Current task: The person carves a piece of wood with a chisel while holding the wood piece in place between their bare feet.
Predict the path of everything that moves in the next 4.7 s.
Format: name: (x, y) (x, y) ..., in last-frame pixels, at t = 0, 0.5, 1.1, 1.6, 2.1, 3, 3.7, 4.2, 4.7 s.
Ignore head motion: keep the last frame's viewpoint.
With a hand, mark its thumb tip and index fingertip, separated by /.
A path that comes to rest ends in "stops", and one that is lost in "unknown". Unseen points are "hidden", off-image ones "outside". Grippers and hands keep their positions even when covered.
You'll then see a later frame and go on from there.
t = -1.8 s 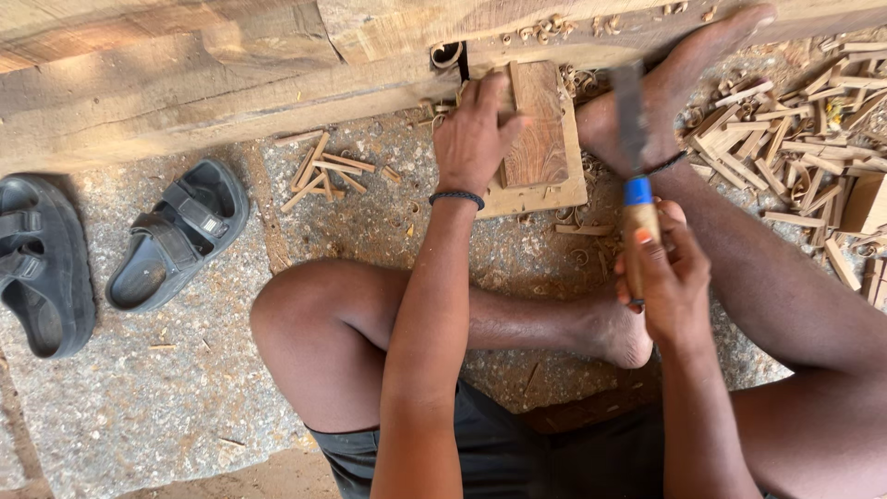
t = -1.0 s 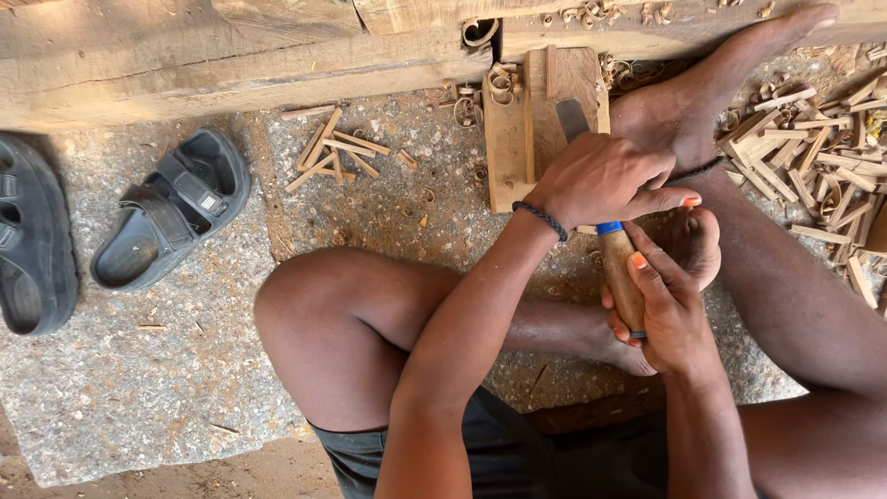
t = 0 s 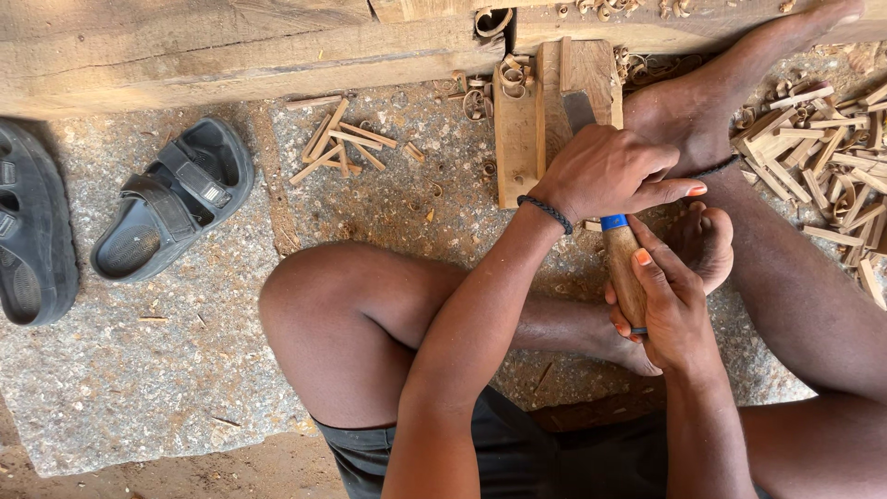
chisel with wooden handle and blue collar: (613, 219) (608, 218) (588, 216) (581, 155) (664, 159) (673, 199) (600, 219) (588, 219) (571, 160)
left hand: (693, 196)/(638, 183) (681, 180)/(636, 180) (669, 160)/(636, 162) (662, 103)/(638, 104) (619, 113)/(603, 110) (564, 93)/(543, 58) (688, 184)/(668, 155) (671, 165)/(633, 166) (661, 112)/(626, 120)
right hand: (641, 252)/(624, 219) (635, 252)/(622, 220) (605, 262)/(596, 229) (598, 192)/(593, 160) (666, 209)/(674, 168) (681, 238)/(682, 205) (623, 252)/(611, 217) (610, 253)/(600, 220) (579, 195)/(577, 167)

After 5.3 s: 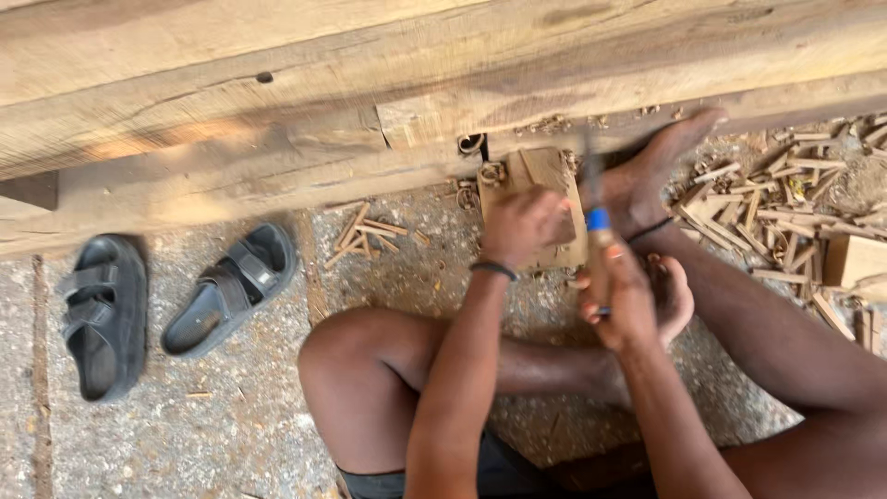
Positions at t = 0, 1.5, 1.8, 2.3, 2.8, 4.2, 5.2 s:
chisel with wooden handle and blue collar: (597, 220) (601, 252) (594, 252) (572, 260) (568, 258) (581, 218) (586, 264)
thin brown wooden strip: (527, 169) (513, 160) (519, 153) (517, 156) stops
left hand: (565, 192)/(558, 189) (527, 179)/(507, 161) (526, 172)/(499, 144) (625, 222)/(600, 220) (612, 210)/(586, 221) (561, 189)/(550, 176) (522, 178)/(501, 155)
right hand: (617, 244)/(599, 232) (615, 280)/(609, 261) (610, 283)/(606, 262) (596, 282)/(584, 265) (591, 282)/(580, 264) (592, 247)/(586, 232) (600, 293)/(591, 283)

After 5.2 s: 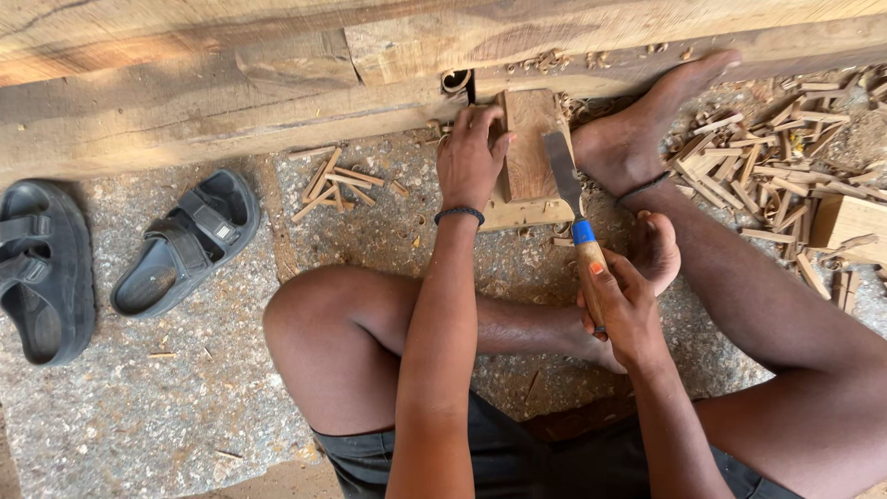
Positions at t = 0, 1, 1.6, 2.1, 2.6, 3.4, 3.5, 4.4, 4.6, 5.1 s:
chisel with wooden handle and blue collar: (583, 233) (564, 232) (544, 219) (536, 181) (578, 219) (565, 225) (564, 224) (535, 191) (534, 175) (612, 175)
left hand: (516, 137)/(494, 111) (632, 194)/(599, 191) (620, 180)/(581, 183) (614, 143)/(572, 142) (649, 183)/(620, 186) (627, 180)/(596, 188) (623, 179)/(593, 186) (607, 152)/(574, 153) (606, 139)/(573, 140) (563, 132)/(554, 123)
right hand: (598, 265)/(588, 253) (585, 257)/(567, 263) (556, 244)/(544, 256) (541, 199)/(528, 209) (596, 238)/(578, 252) (586, 247)/(571, 261) (586, 248)/(570, 262) (521, 216)/(534, 221) (539, 199)/(534, 221) (623, 204)/(600, 213)

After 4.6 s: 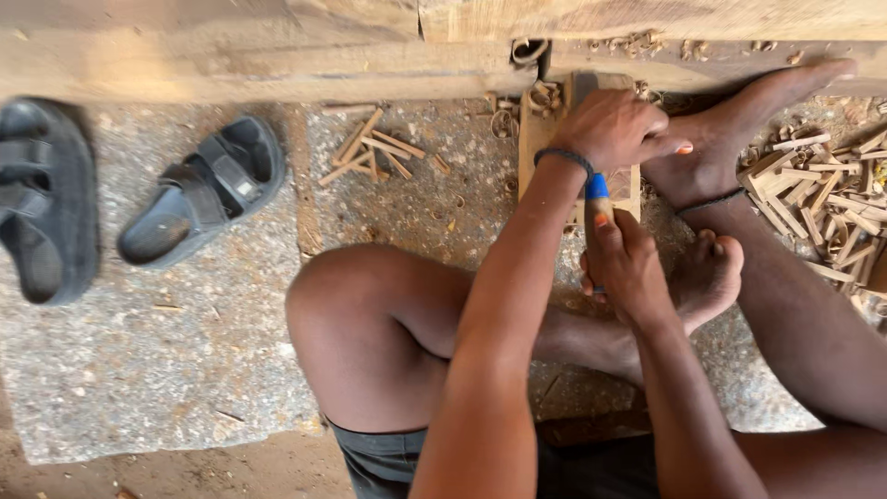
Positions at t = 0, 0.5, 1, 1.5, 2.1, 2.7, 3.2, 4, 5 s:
chisel with wooden handle and blue collar: (596, 186) (696, 205) (640, 265) (665, 266) (633, 256) (623, 240) (606, 229) (590, 205) (755, 271)
thin brown wooden strip: (588, 110) (588, 110) (574, 113) (578, 111) (585, 107) (585, 107) (585, 107) hidden (535, 106)
left hand: (685, 156)/(641, 149) (646, 146)/(635, 132) (578, 145)/(571, 108) (574, 132)/(559, 117) (715, 229)/(698, 193) (702, 202)/(655, 199) (690, 182)/(653, 186) (675, 158)/(656, 144) (523, 132)/(521, 116)
right hand: (605, 220)/(592, 240) (705, 242)/(671, 244) (653, 302)/(634, 296) (675, 301)/(651, 297) (660, 288)/(637, 280) (647, 276)/(621, 276) (614, 264)/(604, 282) (597, 235)/(581, 244) (749, 313)/(719, 314)

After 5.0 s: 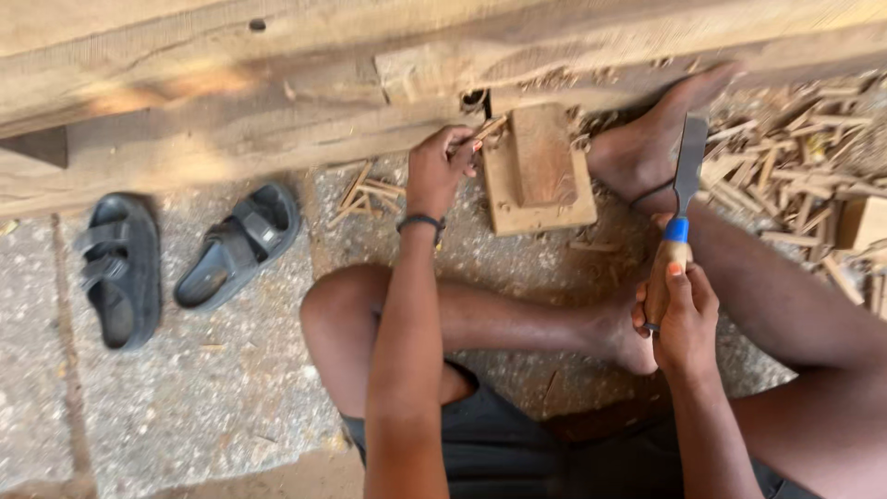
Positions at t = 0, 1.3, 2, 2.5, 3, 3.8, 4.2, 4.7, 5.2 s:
chisel with wooden handle and blue collar: (676, 230) outside outside outside (874, 306) (599, 238) (586, 242) (581, 242) (567, 232)
thin brown wooden strip: (488, 130) (392, 193) stops
thin pale wooden strip: hidden hidden (797, 133) (696, 145) (540, 132) (533, 117) (528, 106) stops
left hand: (472, 148)/(470, 137) (723, 159)/(719, 158) (729, 183)/(725, 169) (644, 175)/(634, 165) (539, 147)/(516, 156) (541, 120)/(533, 106) (642, 216)/(601, 220) (636, 214)/(601, 219) (619, 172)/(604, 182)
right hand: (677, 266)/(659, 274) outside outside outside (806, 341)/(820, 330) (609, 267)/(619, 239) (606, 265)/(598, 242) (605, 264)/(594, 240) (580, 259)/(575, 232)

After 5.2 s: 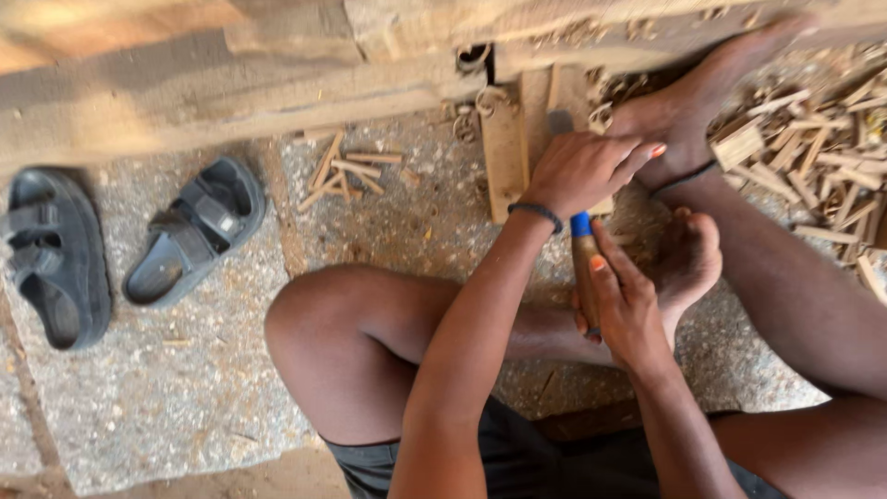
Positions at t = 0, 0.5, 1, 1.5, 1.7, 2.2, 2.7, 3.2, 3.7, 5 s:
chisel with wooden handle and blue collar: (581, 225) (573, 200) (590, 187) (689, 223) (685, 227) (610, 245) (612, 242) (609, 239) (604, 243) (709, 233)
thin pale wooden strip: (554, 87) (554, 87) (554, 87) (568, 108) (561, 111) (567, 109) (567, 109) (567, 109) (567, 109) (549, 95)
left hand: (651, 154)/(628, 161) (655, 145)/(633, 149) (657, 136)/(647, 119) (576, 131)/(539, 77) (558, 124)/(529, 89) (701, 211)/(690, 168) (695, 218)/(659, 201) (690, 208)/(643, 200) (683, 213)/(633, 204) (560, 108)/(536, 117)
right hand: (597, 266)/(592, 227) (580, 232)/(582, 201) (609, 214)/(605, 181) (698, 257)/(699, 221) (694, 263)/(697, 227) (639, 276)/(626, 246) (640, 272)/(624, 242) (639, 271)/(624, 239) (629, 280)/(613, 245) (721, 275)/(718, 249)

